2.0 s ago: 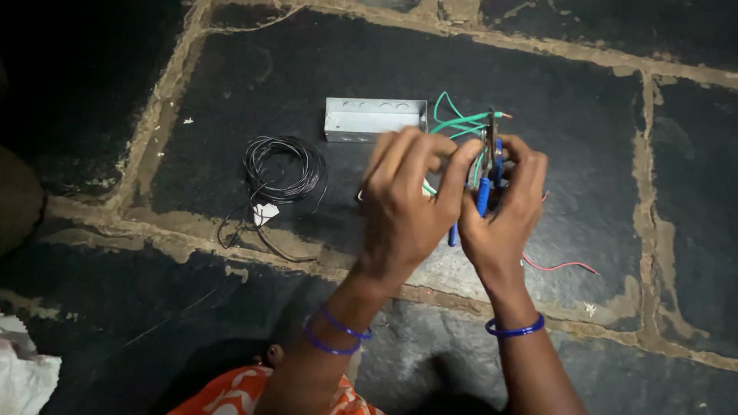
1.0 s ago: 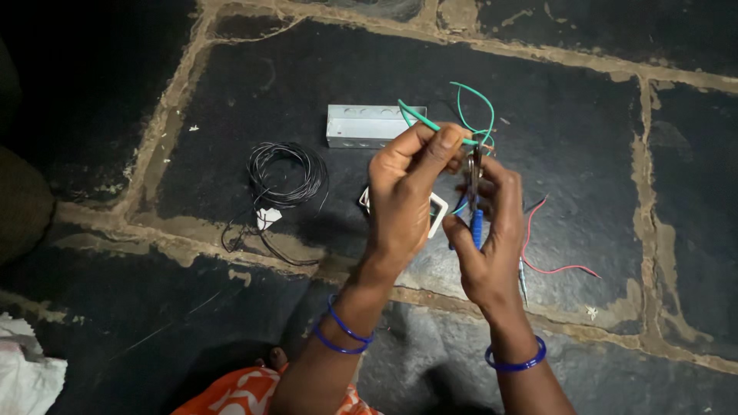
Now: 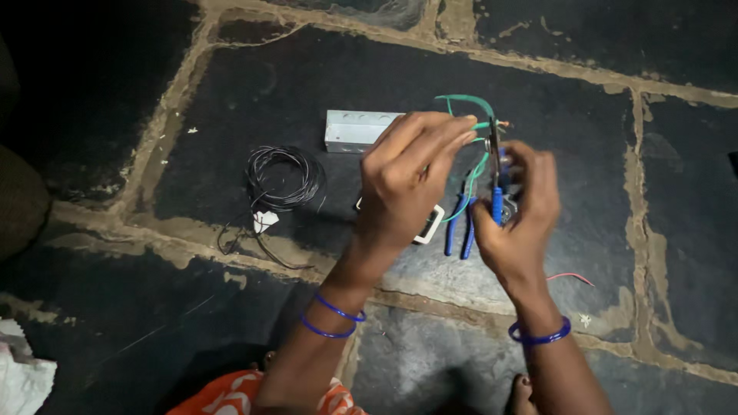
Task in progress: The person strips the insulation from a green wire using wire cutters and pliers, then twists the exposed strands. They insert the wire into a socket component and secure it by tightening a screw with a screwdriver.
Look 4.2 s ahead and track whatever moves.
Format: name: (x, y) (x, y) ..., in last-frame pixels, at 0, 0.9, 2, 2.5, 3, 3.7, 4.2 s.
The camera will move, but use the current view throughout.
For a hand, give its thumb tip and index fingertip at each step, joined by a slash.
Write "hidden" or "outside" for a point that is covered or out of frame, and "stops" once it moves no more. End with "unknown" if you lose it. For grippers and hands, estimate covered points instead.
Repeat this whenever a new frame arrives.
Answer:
green wire: (473, 127) (468, 147) (480, 189) (479, 187) (476, 176) stops
blue-handled wire cutter: (498, 175) (479, 176) (515, 164) stops
left hand: (468, 133)/(469, 114) (463, 139)/(473, 109) (487, 151)/(490, 140) (475, 146)/(484, 132) (479, 139)/(479, 138) (478, 143)/(481, 131) (475, 143)/(479, 128)
right hand: (483, 201)/(503, 154) (473, 212)/(452, 177) (509, 179)/(524, 132) (501, 202)/(522, 140) (517, 193)/(538, 136) (507, 204)/(528, 148) (503, 210)/(527, 141)

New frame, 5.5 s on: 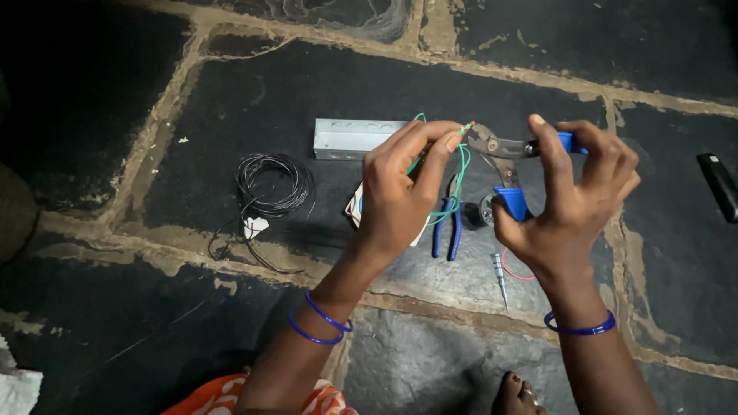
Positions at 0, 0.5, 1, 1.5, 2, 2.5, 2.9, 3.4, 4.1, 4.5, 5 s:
blue-handled wire cutter: (512, 159) (512, 160) (516, 164) (513, 166) (520, 165) (517, 169) (519, 172) (520, 182) stops
left hand: (449, 136)/(455, 131) (455, 143)/(462, 131) (450, 142)/(462, 125) (448, 142)/(467, 121) (455, 140)/(466, 120) (456, 146)/(465, 125) (449, 147)/(465, 123) (448, 146)/(465, 129) (463, 151)/(474, 131) stops
right hand: (501, 191)/(534, 123) (501, 192)/(536, 124) (527, 194)/(534, 139) (515, 197)/(523, 153) (518, 204)/(538, 136) (514, 201)/(535, 141) (523, 202)/(535, 152) (520, 229)/(491, 171) (521, 222)/(540, 148) (522, 220)/(543, 154) (520, 221)/(540, 155)

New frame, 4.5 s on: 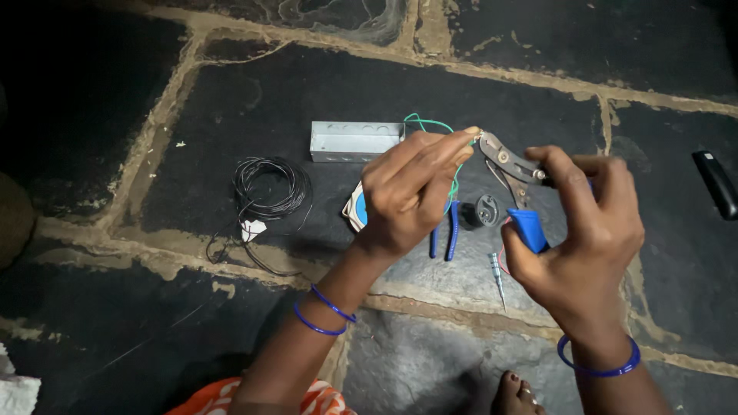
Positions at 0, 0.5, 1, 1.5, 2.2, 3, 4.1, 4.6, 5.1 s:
green wire: (454, 184) (460, 184) (459, 185) (459, 182) (459, 191) (459, 177) (478, 175) (476, 178) (468, 186)
blue-handled wire cutter: (519, 179) (515, 181) (524, 177) (530, 179) (529, 193) (527, 190) (551, 185) (548, 173) (557, 168)
left hand: (458, 150)/(471, 127) (459, 151)/(469, 127) (457, 148)/(469, 137) (459, 151)/(474, 145) (463, 154)/(477, 150) (451, 137)/(462, 142) (472, 143)/(492, 120) (475, 144)/(487, 129) (481, 141)/(496, 128)
right hand: (515, 219)/(535, 154) (514, 219)/(531, 155) (527, 217)/(536, 146) (536, 223)/(543, 144) (531, 241)/(516, 166) (548, 243)/(495, 185) (541, 231)/(544, 149) (543, 223)/(575, 139) (583, 203)/(598, 144)

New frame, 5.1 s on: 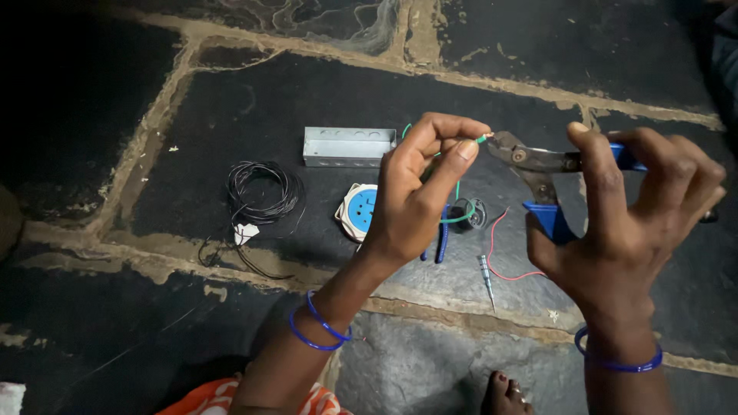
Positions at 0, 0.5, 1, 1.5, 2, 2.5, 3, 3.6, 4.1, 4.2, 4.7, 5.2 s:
green wire: (458, 190) (461, 196) (460, 186) (461, 186) (455, 157) (456, 157) (454, 157) (479, 191) (467, 168) (467, 174) (462, 174) (475, 135)
blue-handled wire cutter: (542, 173) (534, 176) (562, 176) (520, 194) (555, 175) (544, 178) (544, 180) (530, 195) (518, 180) (523, 178) (516, 180) (498, 180)
left hand: (469, 147)/(483, 135) (472, 149)/(486, 139) (464, 147)/(487, 120) (466, 145)/(475, 142) (477, 154)/(480, 147) (476, 158)/(485, 153) (477, 159)/(487, 155) (472, 156)/(486, 154) (446, 133)/(473, 122) (450, 136)/(476, 123) (456, 144)/(476, 127) (463, 142)/(467, 131)
right hand: (567, 206)/(579, 149) (546, 196)/(564, 145) (554, 202)/(597, 138) (517, 245)/(499, 170) (555, 219)/(575, 135) (535, 224)/(564, 140) (543, 222)/(560, 142) (526, 234)/(513, 167) (519, 222)/(532, 145) (521, 218)/(540, 141) (501, 224)/(509, 151) (507, 231)/(471, 165)

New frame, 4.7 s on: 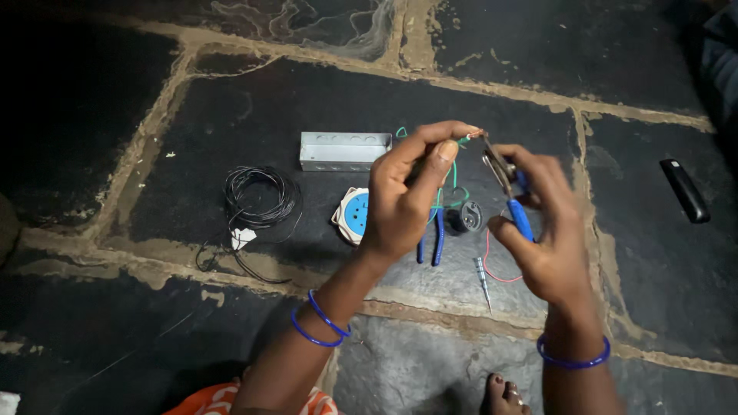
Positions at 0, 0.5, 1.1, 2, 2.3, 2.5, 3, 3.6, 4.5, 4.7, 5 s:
green wire: (454, 179) (466, 141) (473, 147) (429, 161) (424, 192) (422, 197) (450, 165) (457, 201) (470, 183) stops
blue-handled wire cutter: (507, 184) (490, 185) (496, 185) (513, 180) (503, 182) (504, 182) (512, 197) (534, 186) (509, 175) stops
left hand: (448, 150)/(467, 133) (455, 147)/(459, 136) (462, 153)/(471, 141) (458, 148)/(464, 136) (459, 153)/(465, 140) (460, 157)/(465, 146) (474, 169)/(480, 156) (469, 156)/(471, 160) (459, 155)/(469, 149) (464, 157)/(470, 147) (464, 160)/(470, 147)
right hand: (494, 228)/(500, 156) (499, 234)/(463, 170) (492, 234)/(473, 167) (505, 227)/(514, 153) (495, 225)/(504, 149) (494, 224)/(507, 148) (494, 228)/(496, 161) (526, 203)/(536, 157) (505, 212)/(514, 142) stops

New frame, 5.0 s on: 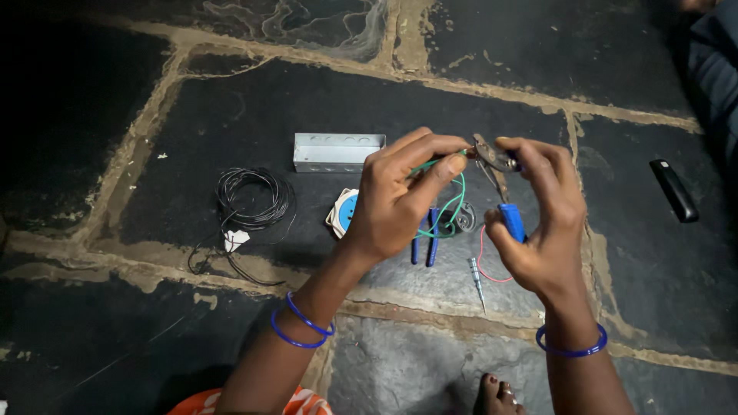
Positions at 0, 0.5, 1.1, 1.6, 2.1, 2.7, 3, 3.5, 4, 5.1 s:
green wire: (461, 187) (469, 189) (459, 189) (455, 185) (453, 187) (454, 191) (455, 192) (454, 190) (422, 141) (443, 200)
blue-handled wire cutter: (500, 178) (512, 183) (515, 170) (512, 175) (512, 171) (524, 181) (520, 177) (534, 180) (535, 180) (578, 175)
left hand: (456, 161)/(463, 149) (457, 158)/(476, 158) (458, 154)/(473, 140) (445, 155)/(473, 130) (438, 157)/(474, 129) (459, 157)/(475, 135) (462, 160)/(469, 147) (441, 158)/(463, 139) (463, 163)/(470, 150) (454, 167)/(464, 152)
right hand: (493, 215)/(507, 145) (508, 204)/(514, 151) (504, 205)/(525, 128) (506, 217)/(518, 141) (510, 208)/(530, 137) (525, 205)/(537, 158) (508, 219)/(523, 149) (531, 230)/(560, 150) (551, 216)/(560, 146) (581, 201)/(588, 138)

